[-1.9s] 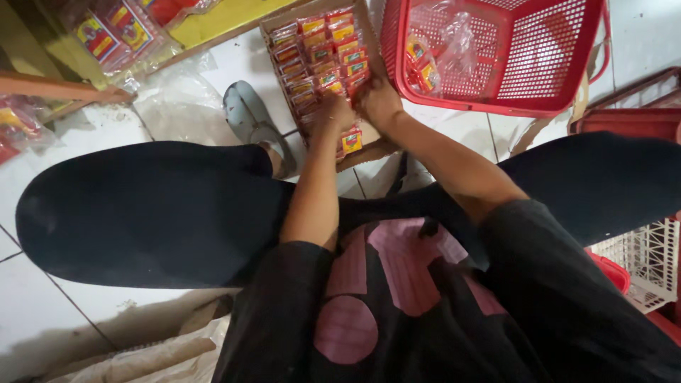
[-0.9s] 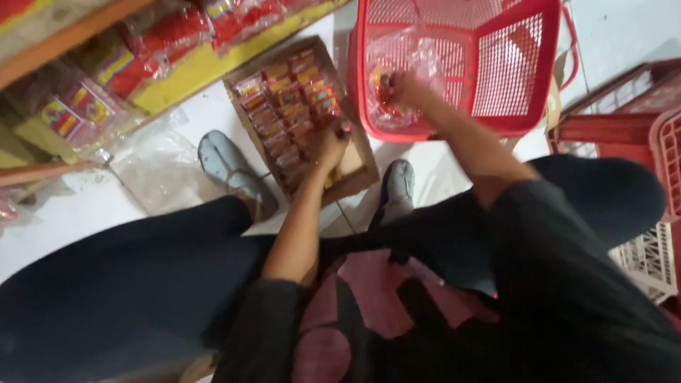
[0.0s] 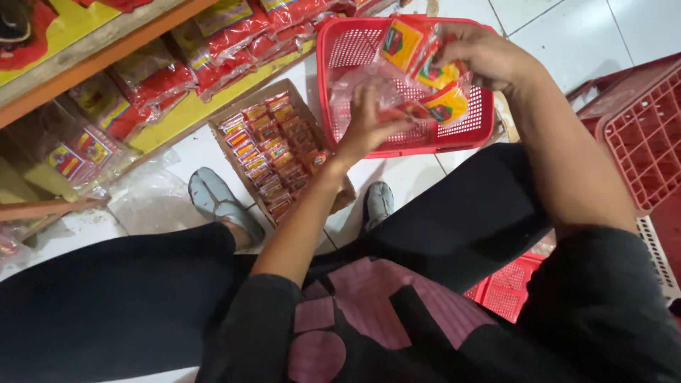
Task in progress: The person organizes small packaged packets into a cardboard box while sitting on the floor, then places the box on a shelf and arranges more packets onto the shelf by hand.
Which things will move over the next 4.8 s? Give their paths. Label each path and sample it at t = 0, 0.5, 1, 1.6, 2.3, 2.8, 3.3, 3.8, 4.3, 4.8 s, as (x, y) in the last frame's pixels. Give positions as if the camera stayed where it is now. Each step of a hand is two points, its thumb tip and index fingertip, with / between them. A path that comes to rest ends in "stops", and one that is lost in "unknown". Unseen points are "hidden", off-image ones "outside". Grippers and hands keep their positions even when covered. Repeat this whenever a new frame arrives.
strip of red and yellow packets: (428, 70) (410, 68) (375, 88) (345, 148) (359, 152) (368, 139) (370, 132) (369, 135) (371, 135) (361, 99)
left hand: (408, 125)/(391, 86) (416, 94)/(403, 65) (389, 77)/(404, 76) (333, 163)/(335, 156) (355, 160)/(344, 152) (364, 142)/(362, 137) (357, 139)/(352, 132) (353, 155)/(349, 139) (357, 156)/(354, 149) (379, 98)/(365, 60)
right hand: (436, 65)/(422, 51) (422, 43)/(421, 18) (415, 93)/(405, 64) (377, 142)/(379, 128) (363, 146)/(349, 140) (375, 130)/(370, 134) (384, 130)/(381, 129) (384, 145)/(380, 140) (398, 142)/(393, 136) (377, 107)/(366, 86)

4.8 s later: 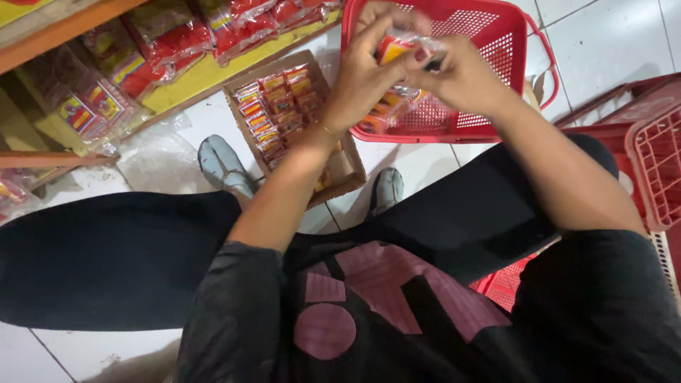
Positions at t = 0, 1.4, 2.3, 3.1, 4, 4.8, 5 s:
strip of red and yellow packets: (396, 69) (400, 109) (394, 89) (403, 128) (406, 111) (407, 118) (404, 118)
left hand: (417, 69)/(407, 26) (398, 100)/(398, 99) (400, 75)/(396, 71) (396, 138)/(392, 119) (402, 121)/(399, 113) (394, 139)/(397, 128) (397, 135)/(400, 124)
right hand: (411, 79)/(402, 57) (403, 90)/(398, 98) (415, 101)/(410, 65) (406, 121)/(402, 111) (421, 109)/(412, 110) (422, 138)/(419, 130) (427, 131)/(419, 124)

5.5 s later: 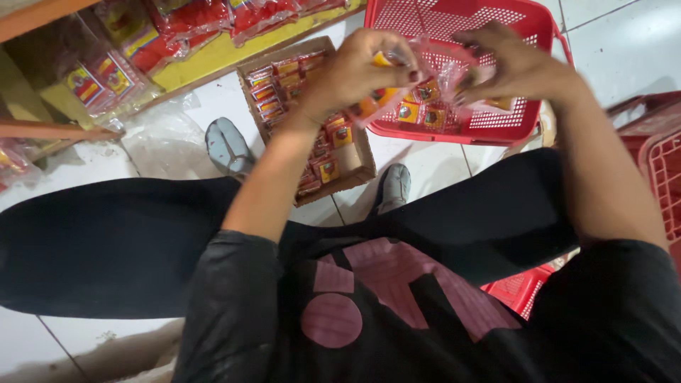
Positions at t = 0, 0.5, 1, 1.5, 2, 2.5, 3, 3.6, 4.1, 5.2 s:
strip of red and yellow packets: (381, 85) (398, 91) (395, 124) (391, 111) (298, 90) (309, 98) (327, 116) (331, 131) (327, 131) hidden
red and yellow packet pair: hidden hidden hidden hidden hidden (414, 65) (414, 65) (414, 65) (414, 65) (399, 89)
left hand: (415, 76)/(410, 68) (403, 109)/(403, 85) (403, 118)/(394, 111) (402, 116)/(393, 101) (330, 81)/(323, 79) (296, 64)/(280, 55) (323, 111)/(321, 91) (324, 115)/(325, 105) (326, 128)/(323, 106) (379, 86)/(365, 49)
right hand: (462, 98)/(452, 49) (465, 46)/outside (412, 109)/(408, 108) (413, 113)/(402, 107) (451, 73)/(450, 54) (333, 120)/(329, 103) (332, 129)/(333, 126) (332, 140)/(329, 139) (326, 150)/(325, 143) (427, 75)/(409, 61)

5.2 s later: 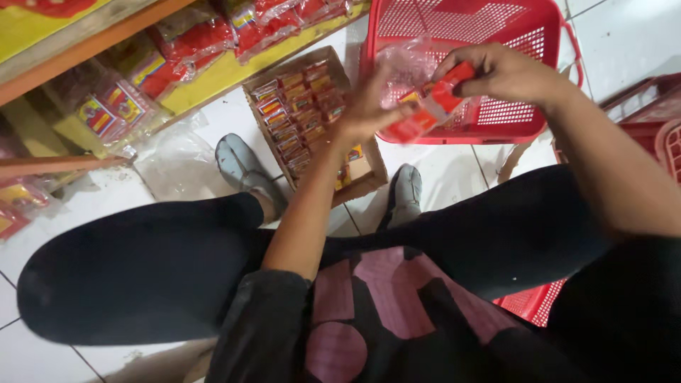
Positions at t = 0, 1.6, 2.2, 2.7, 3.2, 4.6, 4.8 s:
red and yellow packet pair: (431, 104) (347, 155) (346, 146) hidden hidden hidden hidden
red and yellow packet pair: hidden (421, 101) (421, 101) (421, 105) (405, 68) (350, 161) (350, 159)
left hand: (411, 102)/(396, 64) (346, 175)/(343, 164) (358, 173)/(359, 164) (366, 156)/(362, 138) (379, 102)/(394, 112) (341, 181)/(339, 169) (346, 178)/(345, 168)
right hand: (460, 90)/(442, 76) (352, 148)/(352, 142) (368, 150)/(367, 138) (418, 124)/(422, 110) (418, 77)/(419, 72) (357, 157)/(355, 151) (355, 155)/(354, 147)

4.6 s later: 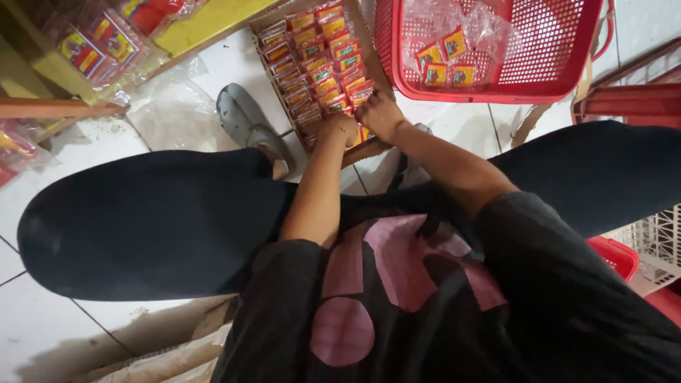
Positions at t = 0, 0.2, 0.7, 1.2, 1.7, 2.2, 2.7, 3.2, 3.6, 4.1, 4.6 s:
red and yellow packet pair: (442, 50) (442, 50) (437, 50) (443, 18) (408, 60) (384, 82) (361, 124) hidden hidden hidden hidden
red and yellow packet pair: (449, 76) (449, 76) (449, 76) (449, 76) (449, 76) (449, 76) (449, 76) (449, 76) (429, 63) (429, 35) (394, 51)
crumpled clear plastic wrapper: (458, 27) (458, 27) (458, 27) (458, 27) (458, 27) (458, 27) (458, 27) (430, 2) (442, 18) stops
left hand: (350, 144)/(348, 131) (355, 141)/(354, 130) (362, 125)/(363, 115) (388, 82)/(380, 92) (390, 51)/(402, 53) (354, 74)/(359, 49) (349, 116)/(345, 109) (356, 113)/(350, 104) (355, 117)/(351, 112) (400, 51)/(384, 22) (398, 51)/(397, 36)
right hand: (368, 118)/(365, 112) (368, 114)/(366, 105) (436, 78)/(438, 69) (455, 27)/(454, 22) (412, 68)/(424, 41) (391, 91)/(389, 76) (373, 126)/(370, 119) (427, 46)/(426, 35) (420, 77)/(425, 64) (440, 53)/(439, 37) (414, 49)/(417, 41)

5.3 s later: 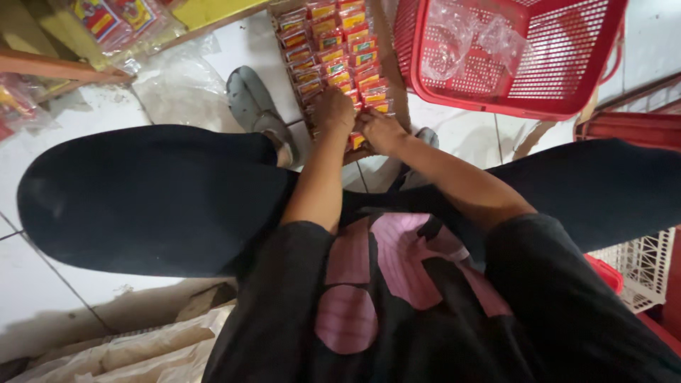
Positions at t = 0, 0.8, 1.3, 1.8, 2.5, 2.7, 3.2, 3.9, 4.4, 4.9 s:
red plastic basket: (511, 48) (511, 48) (511, 48) (511, 48) (511, 48) (511, 48) (539, 9) (526, 12) stops
clear plastic bag: (181, 90) (181, 90) (181, 90) (181, 90) (181, 90) (181, 90) (181, 90) (168, 84) (248, 31) outside
left hand: (343, 105)/(339, 103) (342, 98)/(341, 93) (338, 75)/(334, 47) (336, 66)/(330, 33) (338, 55)/(325, 26) (342, 51)/(329, 23) (340, 39)/(316, 10) (189, 50)/(164, 63) (259, 32)/(255, 23) (328, 11)/(323, 7)
right hand: (366, 141)/(356, 124) (365, 132)/(365, 123) (352, 97)/(361, 57) (362, 42)/(354, 18) (337, 41)/outside (362, 47)/outside (440, 52)/(490, 0) (383, 59)/(398, 3) (319, 73)/(311, 16) outside

